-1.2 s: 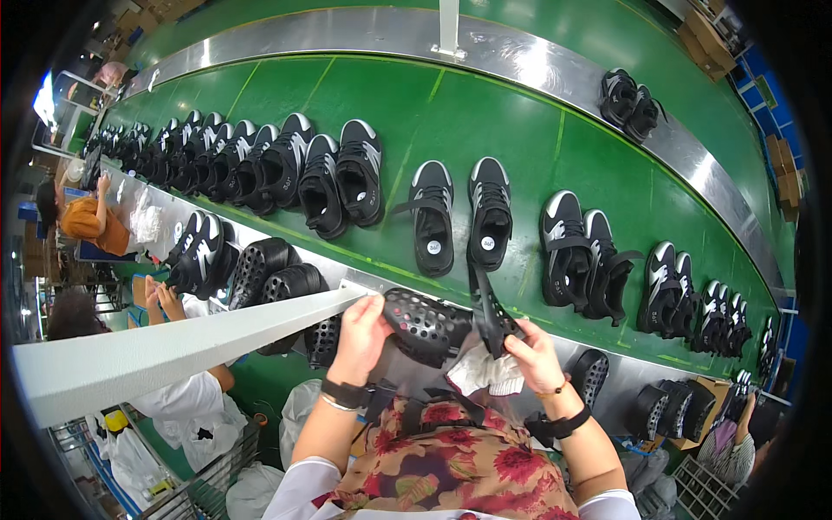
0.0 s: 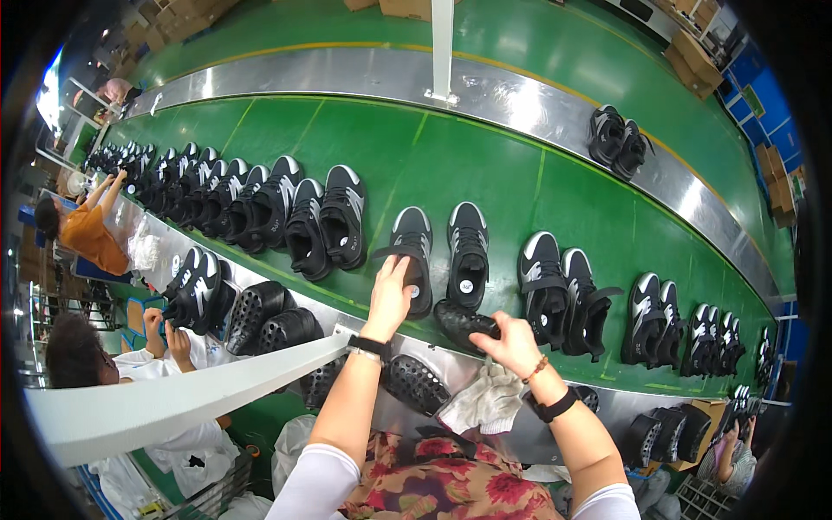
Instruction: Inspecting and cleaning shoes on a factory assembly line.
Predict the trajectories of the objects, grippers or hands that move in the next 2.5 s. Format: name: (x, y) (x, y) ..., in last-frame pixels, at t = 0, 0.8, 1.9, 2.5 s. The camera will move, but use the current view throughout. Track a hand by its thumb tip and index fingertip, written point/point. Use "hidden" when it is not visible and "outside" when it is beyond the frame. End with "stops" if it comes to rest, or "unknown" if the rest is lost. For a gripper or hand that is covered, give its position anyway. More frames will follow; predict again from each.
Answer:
black perforated shoe insert: (464, 325) (449, 293) hidden hidden
left hand: (406, 281)/(403, 259) (432, 279)/(430, 267) (426, 276)/(428, 262) (419, 282)/(421, 268)
right hand: (473, 338)/(494, 330) (461, 307)/(476, 297) (427, 280)/(440, 260) (433, 256)/(429, 248)

